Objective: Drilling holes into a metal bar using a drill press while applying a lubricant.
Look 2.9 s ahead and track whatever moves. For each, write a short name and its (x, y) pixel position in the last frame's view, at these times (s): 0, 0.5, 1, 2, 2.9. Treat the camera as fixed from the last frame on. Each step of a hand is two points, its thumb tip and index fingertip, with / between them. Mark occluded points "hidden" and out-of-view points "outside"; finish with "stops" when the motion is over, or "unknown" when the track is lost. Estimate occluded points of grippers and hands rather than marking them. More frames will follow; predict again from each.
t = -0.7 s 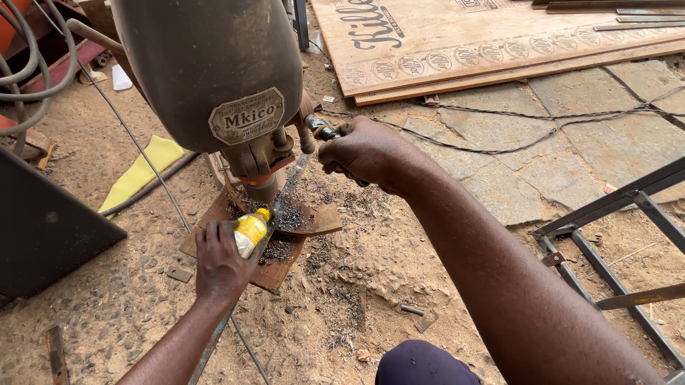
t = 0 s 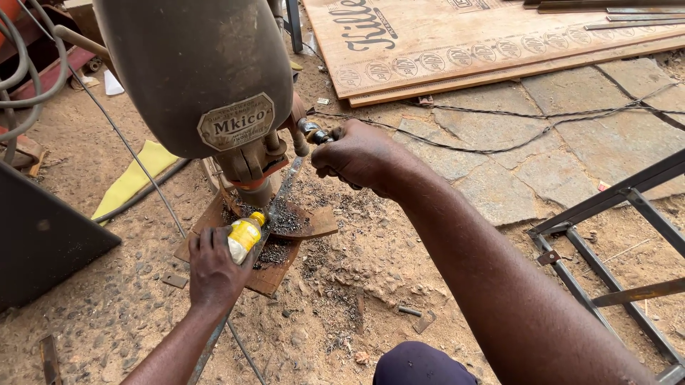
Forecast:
small plastic bottle with yellow cap and label: (244, 236) (219, 231) (214, 235) (202, 237) (202, 237)
left hand: (252, 253)/(224, 231) (228, 244)/(205, 238) (239, 249)/(193, 228) (209, 349)/(205, 373) (208, 343)/(202, 364)
right hand: (315, 163)/(326, 171) (316, 160)/(326, 169) (317, 161)/(332, 169) (309, 171)/(318, 174) (312, 179)/(322, 182)

